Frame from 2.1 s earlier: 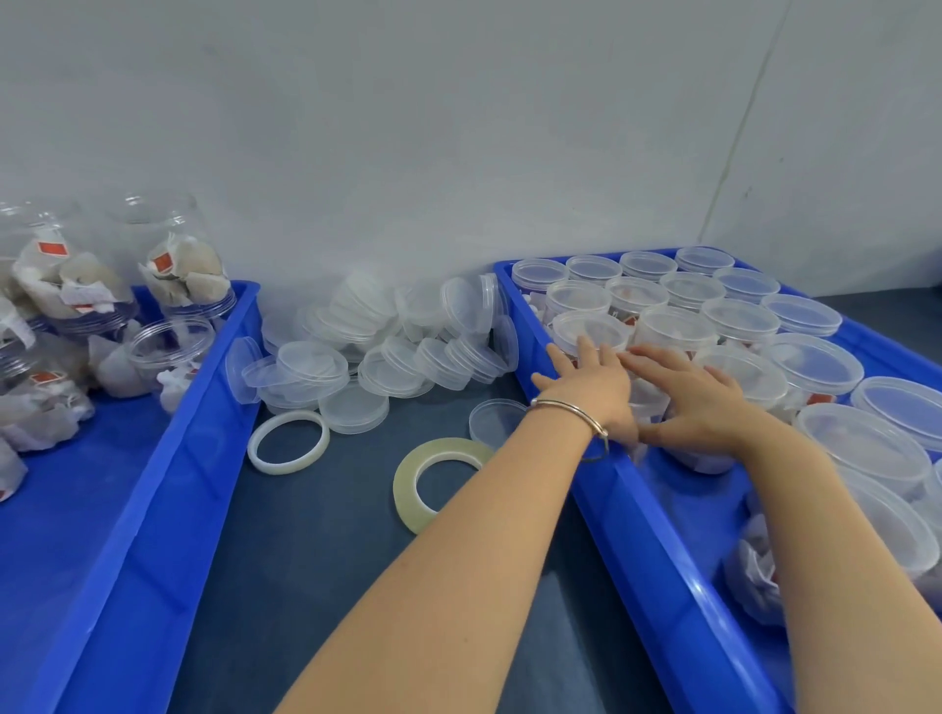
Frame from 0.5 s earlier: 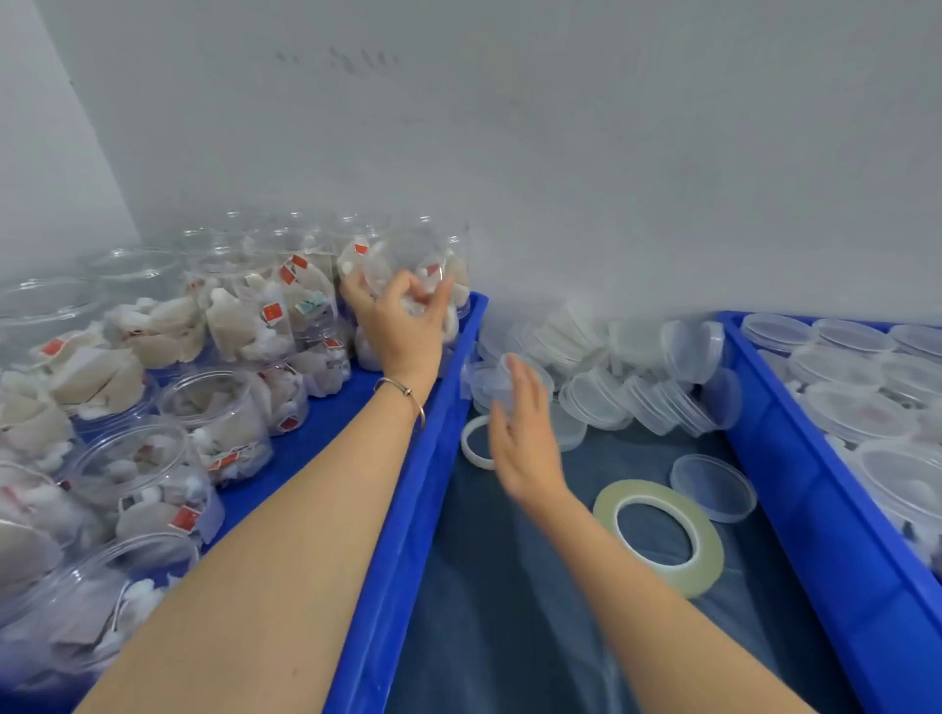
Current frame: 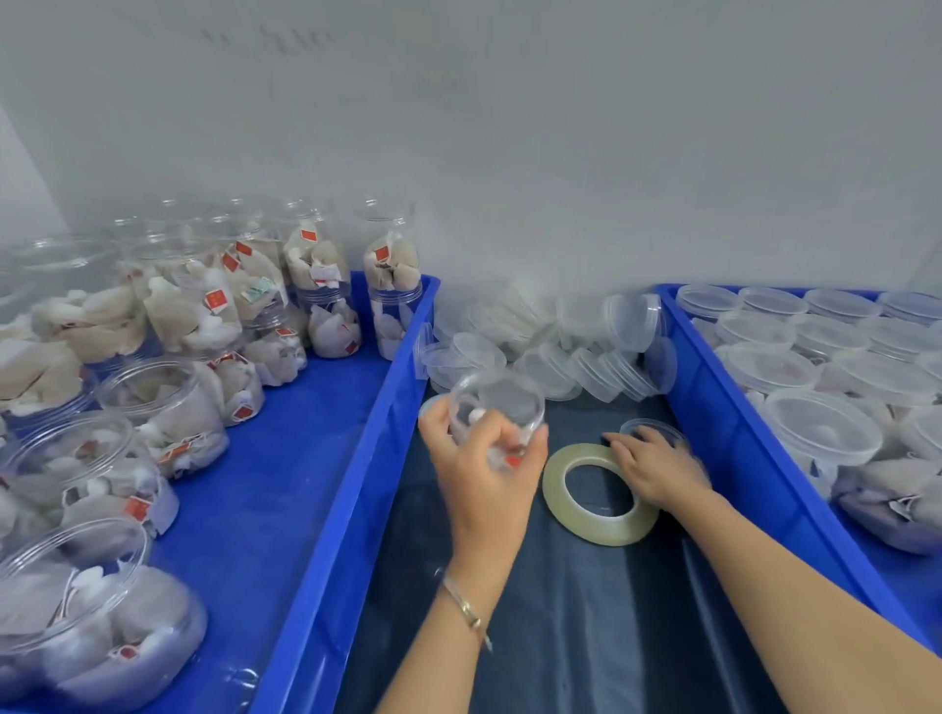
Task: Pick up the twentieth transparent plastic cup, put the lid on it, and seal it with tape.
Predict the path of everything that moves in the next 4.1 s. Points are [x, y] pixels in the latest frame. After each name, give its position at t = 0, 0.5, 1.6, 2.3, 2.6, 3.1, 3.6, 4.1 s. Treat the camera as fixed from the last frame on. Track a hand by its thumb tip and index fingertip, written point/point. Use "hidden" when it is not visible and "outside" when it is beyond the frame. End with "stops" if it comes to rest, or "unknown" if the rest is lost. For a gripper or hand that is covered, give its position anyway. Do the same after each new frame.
clear plastic cup of tea bags: [497, 430] [528, 473] [525, 477] [526, 462] stops
translucent round lid: [653, 443] [541, 408] [519, 422] [526, 418] stops
yellowish roll of clear tape: [601, 493] [601, 493] [601, 493] [601, 493] [628, 475] [630, 445] stops
left hand: [538, 438]/[514, 454] [583, 477]/[498, 392] [576, 496]/[522, 413] [577, 474]/[485, 373] [534, 413]/[511, 374] [619, 422]/[612, 384] [610, 420]/[603, 424] [624, 445]/[603, 433]
right hand: [616, 442]/[606, 433] [555, 376]/[531, 359] [484, 440]/[504, 397] [593, 488]/[604, 458] [623, 479]/[632, 494] [614, 465]/[625, 467] [608, 467]/[627, 471] [613, 465]/[636, 463]

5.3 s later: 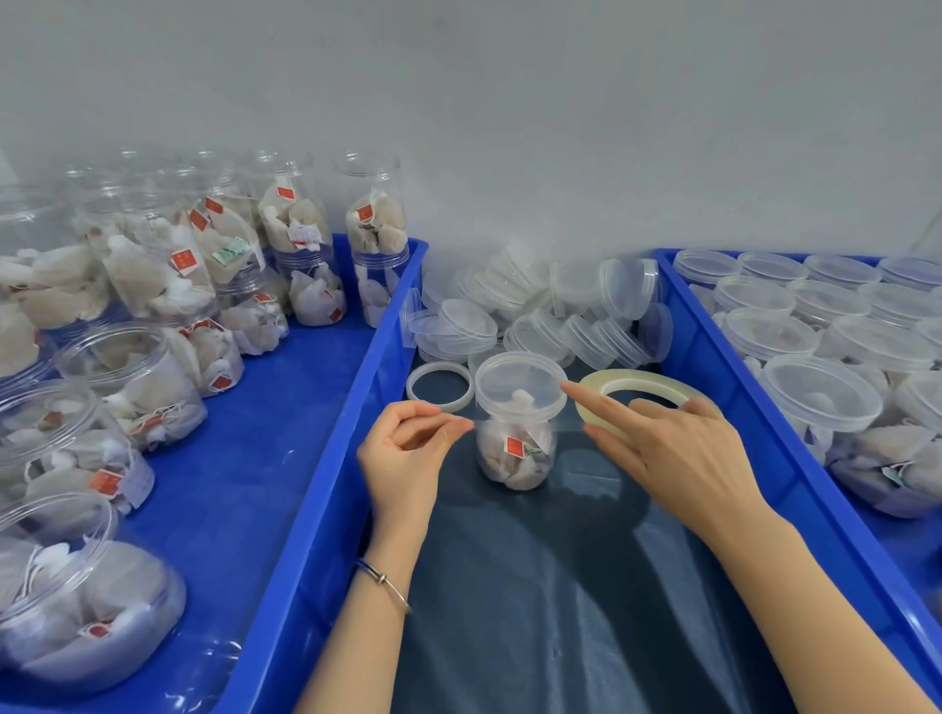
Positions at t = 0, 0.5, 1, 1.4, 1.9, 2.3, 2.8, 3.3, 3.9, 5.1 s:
clear plastic cup of tea bags: [517, 433] [517, 433] [513, 417] [523, 408] [498, 429] [509, 459] [512, 440] [507, 435] [505, 460] [518, 440]
translucent round lid: [521, 384] [521, 384] [515, 371] [526, 368] [496, 386] [510, 415] [514, 393] [507, 393] [506, 415] [528, 388]
yellowish roll of clear tape: [645, 406] [628, 402] [615, 412] [631, 399] [652, 387] [582, 372] [600, 377] [624, 400] [613, 363] [609, 374]
left hand: [465, 423]/[439, 417] [477, 398]/[447, 381] [464, 391]/[478, 385] [591, 419]/[504, 343] [539, 442]/[478, 366] [529, 483]/[499, 388] [513, 459]/[472, 385] [549, 448]/[491, 383] [535, 485]/[505, 402] [571, 411]/[528, 350]
right hand: [597, 415]/[576, 372] [589, 408]/[557, 364] [580, 416]/[560, 381] [586, 404]/[575, 361] [630, 425]/[653, 431] [565, 398]/[583, 401] [582, 410]/[582, 410] [600, 429]/[639, 436] [594, 383]/[625, 393] [590, 399]/[609, 406]

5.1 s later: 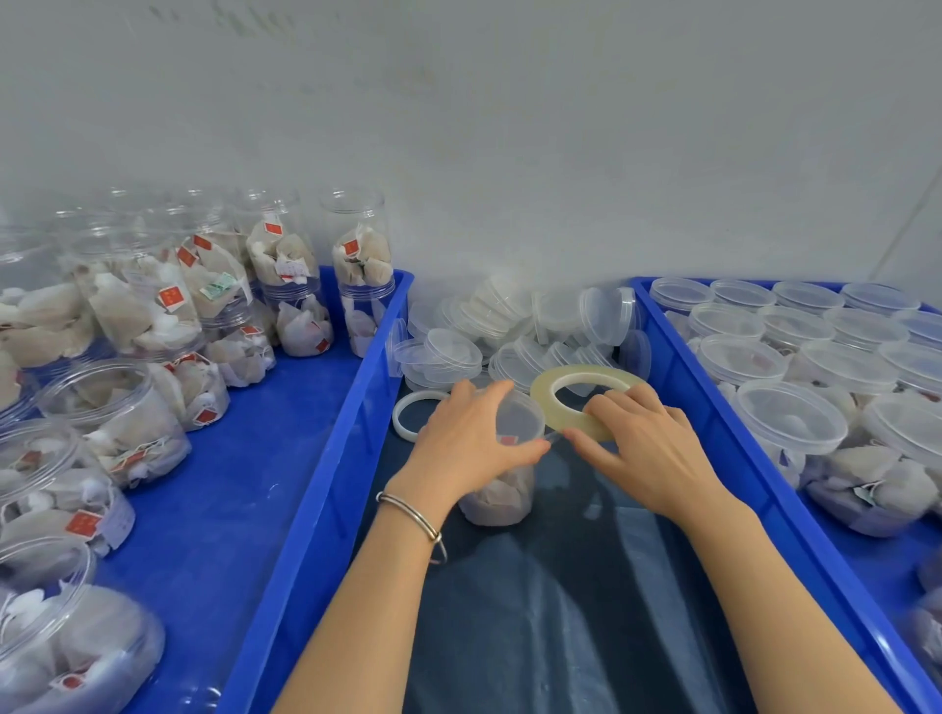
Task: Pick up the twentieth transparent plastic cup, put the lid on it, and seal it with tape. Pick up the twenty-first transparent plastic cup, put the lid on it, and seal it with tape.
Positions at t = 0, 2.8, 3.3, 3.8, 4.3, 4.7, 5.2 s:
clear plastic cup of tea bags: [499, 471] hidden [843, 487] stops
translucent round lid: [508, 420] hidden [859, 452] stops
yellowish roll of clear tape: [589, 402] [586, 490] stops
clear plastic cup of tea bags: [359, 240] [359, 240] [359, 240] [359, 240] [359, 240] [355, 236] [428, 292]

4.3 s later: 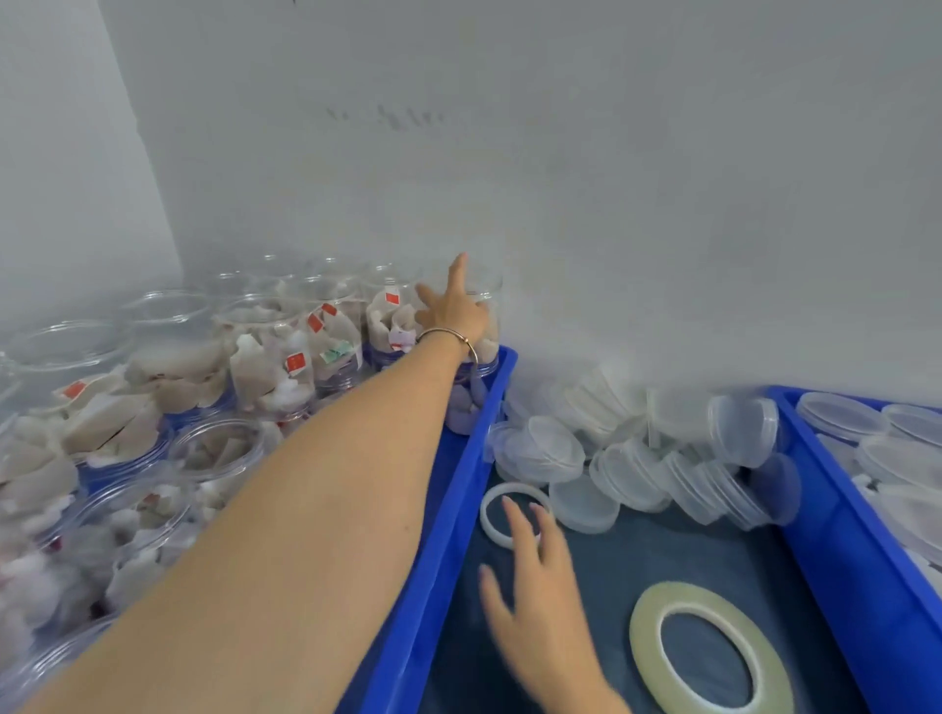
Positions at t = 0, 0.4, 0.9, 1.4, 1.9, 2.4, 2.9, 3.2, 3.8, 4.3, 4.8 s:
clear plastic cup of tea bags: [474, 317] [469, 316] [550, 398] [608, 607] [607, 604] [607, 607] [617, 624] [617, 623] [611, 640] [620, 659] [618, 655]
translucent round lid: hidden hidden hidden hidden hidden hidden hidden [758, 446] [608, 582] [635, 609] [616, 599]
left hand: [473, 306]/[465, 258] [483, 315]/[470, 315] [588, 428]/[569, 439] [671, 657]/[593, 559] [655, 640]/[586, 521] [657, 646]/[587, 522] [660, 668]/[599, 531] [655, 663]/[599, 532] [657, 670]/[660, 594] [643, 708]/[617, 588] [670, 648]/[631, 554]
right hand: [482, 555]/[504, 477] [441, 527]/[403, 486] [520, 582]/[497, 523] [658, 524]/[692, 465] [633, 526]/[671, 498] [674, 464]/[687, 436] [707, 460]/[717, 429] [719, 440]/[731, 415] [560, 593]/[546, 523] [588, 643]/[538, 588] [567, 611]/[555, 582]

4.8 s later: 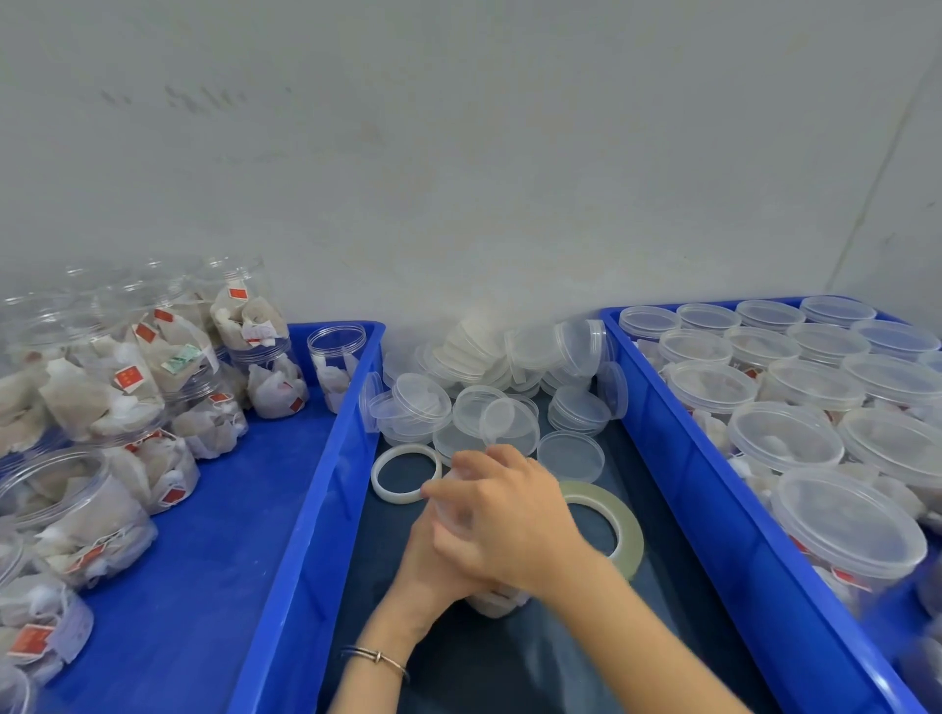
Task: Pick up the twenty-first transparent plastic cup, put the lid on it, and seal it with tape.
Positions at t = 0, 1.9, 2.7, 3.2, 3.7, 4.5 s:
yellowish roll of clear tape: [587, 531] [587, 531] [587, 531] [585, 528] [534, 426] [551, 435]
translucent round lid: [468, 501] [476, 513] [476, 511] [484, 501] [493, 496] [493, 496]
left hand: [528, 530]/[494, 469] [512, 544]/[488, 499] [505, 542]/[491, 506] [511, 533]/[441, 448] [516, 414]/[497, 364] [486, 437]/[502, 443]
right hand: [438, 527]/[428, 509] [442, 540]/[439, 483] [438, 534]/[427, 473] [558, 563]/[568, 542] [514, 449]/[525, 442] [524, 456]/[531, 446]

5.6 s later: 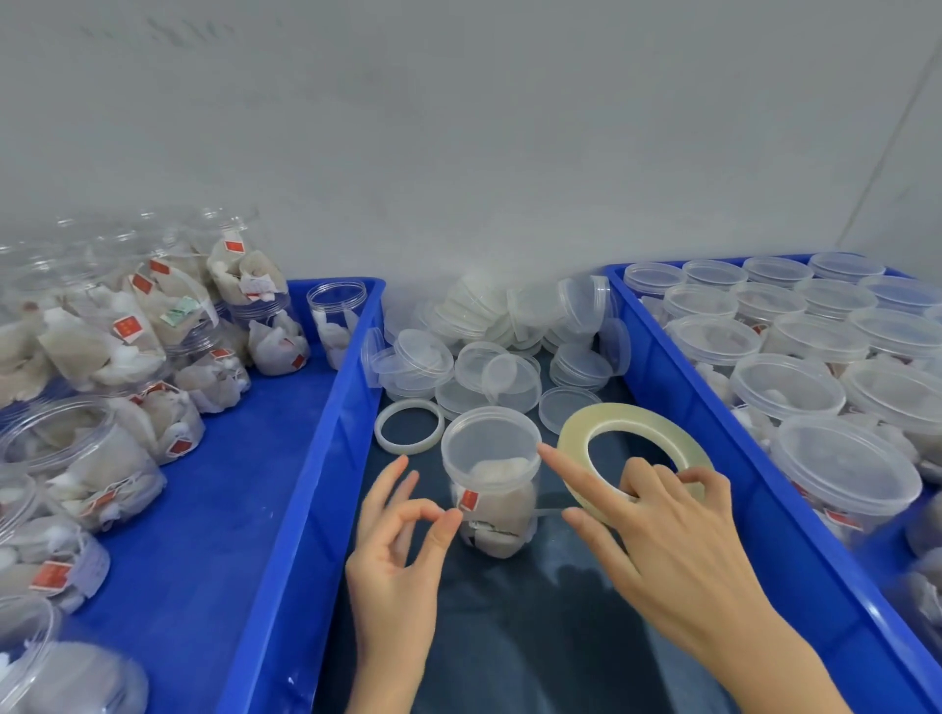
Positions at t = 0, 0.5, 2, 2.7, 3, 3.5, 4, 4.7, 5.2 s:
yellowish roll of clear tape: [634, 462] [620, 439] [610, 437] [538, 391] [525, 402] [555, 403] [574, 398] [554, 398] [565, 397]
clear plastic cup of tea bags: [495, 490] [495, 490] [460, 476] [489, 503] [494, 497] [484, 489] [477, 485] [491, 493] [488, 481]
translucent round lid: [492, 446] [492, 446] [450, 429] [485, 458] [492, 455] [479, 454] [470, 439] [492, 445] [486, 431]
left hand: [460, 520]/[454, 526] [458, 498]/[450, 511] [502, 479]/[442, 424] [513, 536]/[467, 441] [513, 536]/[469, 442] [560, 510]/[433, 421] [509, 491]/[462, 407] [523, 502]/[477, 410] [531, 445]/[505, 402]
right hand: [576, 500]/[552, 437] [569, 471]/[541, 427] [611, 474]/[626, 481] [528, 413]/[549, 420] [530, 424]/[543, 435] [532, 437]/[539, 435] [578, 444]/[595, 447] [530, 426]/[550, 429] [548, 427]/[552, 428]

